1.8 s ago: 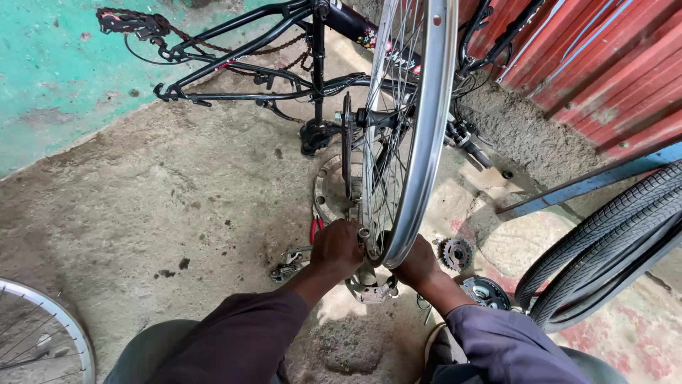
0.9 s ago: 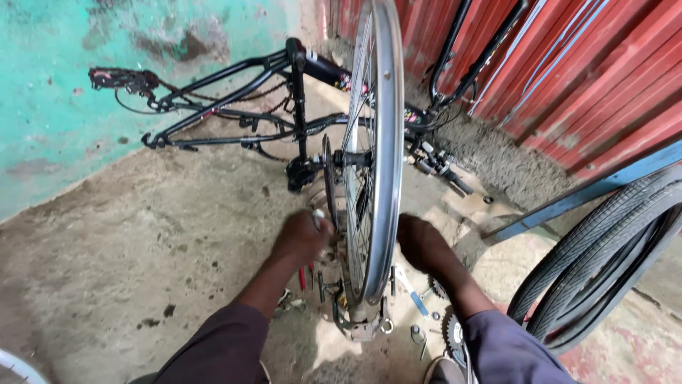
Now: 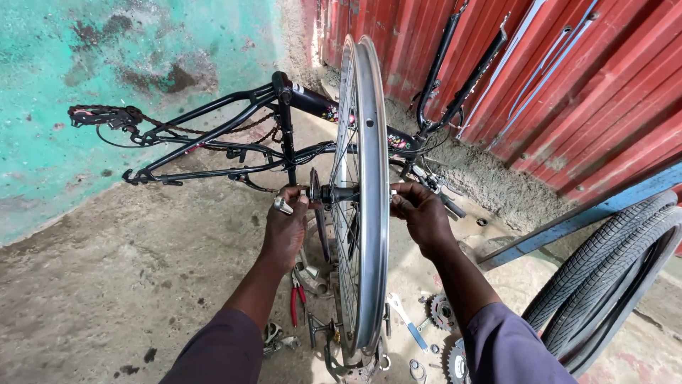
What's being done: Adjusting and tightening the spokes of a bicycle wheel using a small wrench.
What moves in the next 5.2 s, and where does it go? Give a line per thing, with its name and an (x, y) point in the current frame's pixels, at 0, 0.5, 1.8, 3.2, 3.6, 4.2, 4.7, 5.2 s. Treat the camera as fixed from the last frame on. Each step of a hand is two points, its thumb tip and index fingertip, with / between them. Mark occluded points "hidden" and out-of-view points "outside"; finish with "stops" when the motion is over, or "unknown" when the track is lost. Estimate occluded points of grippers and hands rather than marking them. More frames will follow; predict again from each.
silver ring wrench: (283, 206) (295, 198) (281, 191) hidden hidden (262, 187) (374, 265) (423, 183)
left hand: (304, 197)/(309, 190) (308, 184)/(306, 169) (295, 179)/(307, 182) (333, 207)/(322, 170) (331, 207)/(305, 175) (267, 169)/(281, 184) (187, 136)/(325, 12) (334, 228)/(300, 200)
right hand: (392, 197)/(388, 189) (406, 152)/(384, 159) (402, 169)/(391, 165) (402, 161)/(385, 163) (397, 159)/(382, 165) (413, 130)/(390, 140) (346, 245)/(313, 237) (409, 182)/(402, 183)

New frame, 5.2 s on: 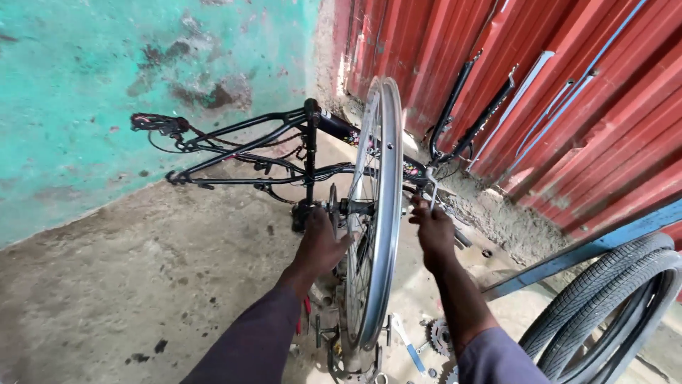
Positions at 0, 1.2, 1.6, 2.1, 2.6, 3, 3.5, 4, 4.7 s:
silver ring wrench: (433, 203) (417, 216) (422, 230) (422, 232) (423, 232) (422, 232) (420, 237) stops
left hand: (349, 236)/(321, 208) (368, 210)/(346, 197) stops
right hand: (420, 200)/(414, 202) (407, 195)/(396, 191) (409, 212)/(405, 206) (411, 208)/(405, 224) (412, 203)/(409, 222) (408, 205)/(405, 216) stops

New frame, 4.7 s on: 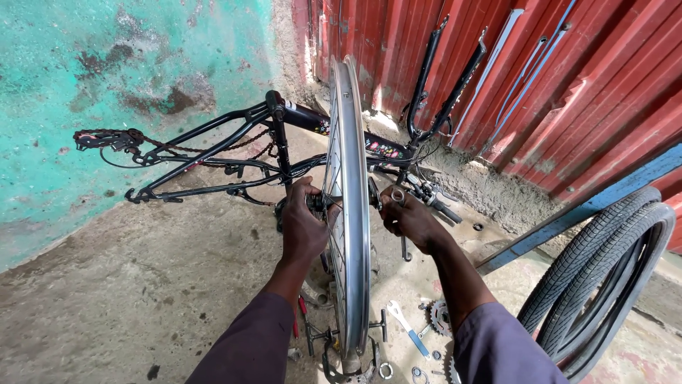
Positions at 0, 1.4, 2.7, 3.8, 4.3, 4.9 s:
silver ring wrench: (402, 226) (409, 235) (398, 245) (404, 239) (390, 205) (386, 205)
left hand: (338, 203)/(316, 193) (338, 205)/(316, 195) (336, 203)/(315, 192) (338, 203)/(313, 187) (337, 206)/(303, 186) (338, 204)/(305, 185)
right hand: (384, 195)/(382, 208) (392, 203)/(391, 210) (384, 185)/(373, 215) (396, 186)/(385, 213) (390, 197)/(376, 213) (383, 195)/(375, 213)

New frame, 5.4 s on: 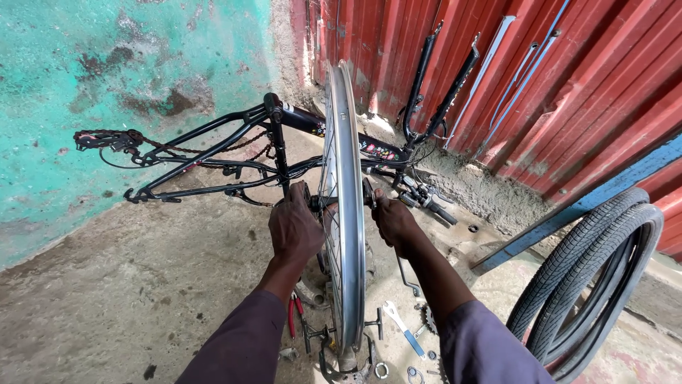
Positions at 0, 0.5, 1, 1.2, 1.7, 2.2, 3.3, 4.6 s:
silver ring wrench: (399, 256) (397, 226) (388, 219) (389, 219) (386, 225) (381, 209) (395, 213) (384, 213)
right hand: (382, 188)/(377, 220) (389, 195)/(377, 219) (386, 197)/(373, 206) (385, 196)/(376, 206) (384, 197)/(374, 214) (384, 205)/(374, 219) (394, 200)/(390, 234) (386, 204)/(380, 233)

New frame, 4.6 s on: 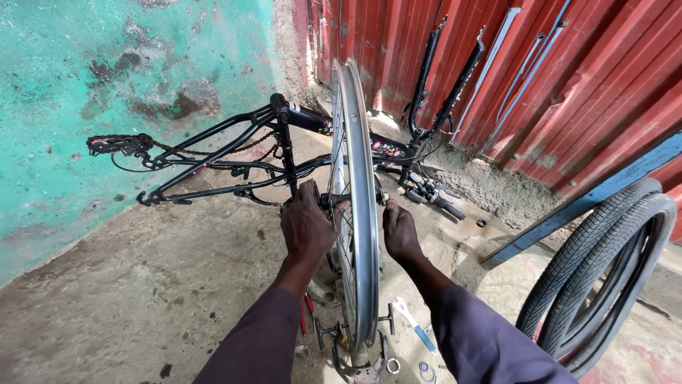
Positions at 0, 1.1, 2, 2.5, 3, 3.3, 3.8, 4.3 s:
silver ring wrench: (391, 209) (388, 201) (386, 198) (385, 200) (386, 201) (388, 210) (395, 216) (404, 243)
right hand: (392, 201)/(387, 230) (399, 192)/(379, 206) (396, 194)/(381, 202) (394, 195)/(381, 195) (393, 194)/(381, 195) (397, 209)/(382, 229) (398, 206)/(390, 237) (397, 200)/(400, 236)

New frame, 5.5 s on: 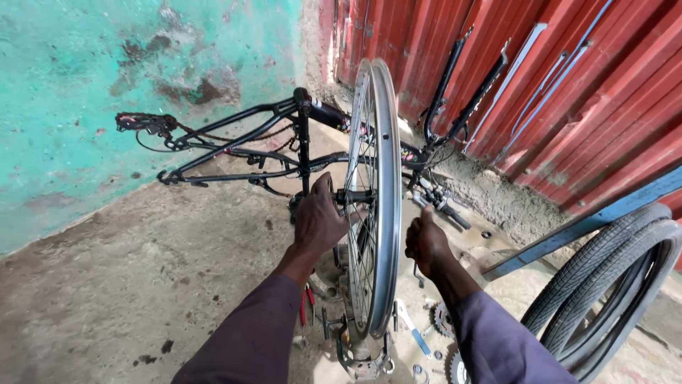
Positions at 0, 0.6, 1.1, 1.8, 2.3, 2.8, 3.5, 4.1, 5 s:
silver ring wrench: (422, 243) (431, 239) (429, 282) (412, 278) (413, 338) hidden hidden hidden hidden
left hand: (360, 212)/(329, 175) (315, 192)/(321, 204) (304, 183)/(311, 178) (322, 276)/(329, 281) (314, 321)/(325, 310) (318, 313)/(321, 319) (307, 341)/(313, 298) (306, 334)/(314, 301) (298, 337)/(302, 309)
right hand: (431, 204)/(422, 231) (462, 200)/(437, 226) (434, 237)/(427, 276) (404, 242)/(397, 268) (404, 299)/(407, 318) (396, 273)/(408, 274) (358, 294)/(365, 284) (372, 311)/(373, 301) (374, 305)/(374, 298)

